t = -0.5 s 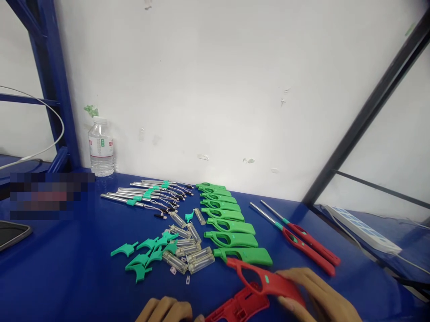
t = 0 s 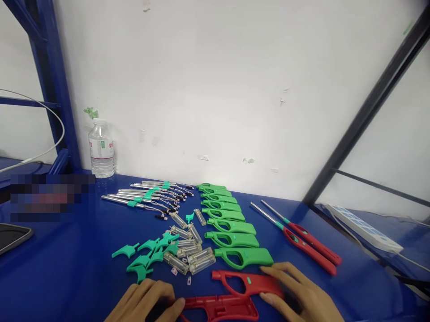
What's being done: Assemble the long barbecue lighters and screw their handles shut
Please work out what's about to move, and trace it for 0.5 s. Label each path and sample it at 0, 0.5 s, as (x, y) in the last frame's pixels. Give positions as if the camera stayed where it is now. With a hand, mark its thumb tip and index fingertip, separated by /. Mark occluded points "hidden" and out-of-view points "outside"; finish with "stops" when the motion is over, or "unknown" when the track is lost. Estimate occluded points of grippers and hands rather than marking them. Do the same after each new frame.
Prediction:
right hand: (263, 289)/(259, 270) (292, 224)/(282, 215)

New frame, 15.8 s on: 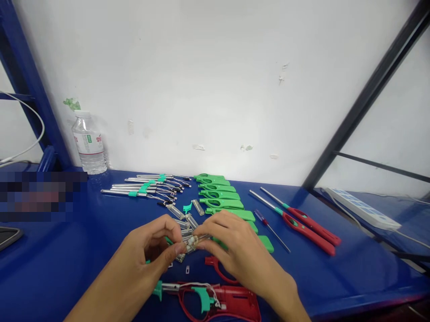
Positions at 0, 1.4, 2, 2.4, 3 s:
metal nozzle tube with green collar and wires: (161, 288) (161, 288) (119, 283) stops
clear gas cartridge: (195, 241) (187, 247) (222, 257) (220, 278) (221, 279)
small white valve lever: (183, 245) hidden (214, 264) (212, 288) (213, 288)
right hand: (195, 243)/(191, 241) (197, 244)/(189, 245) (227, 262)/(222, 270) (223, 281)/(221, 291) (222, 278)/(219, 287)

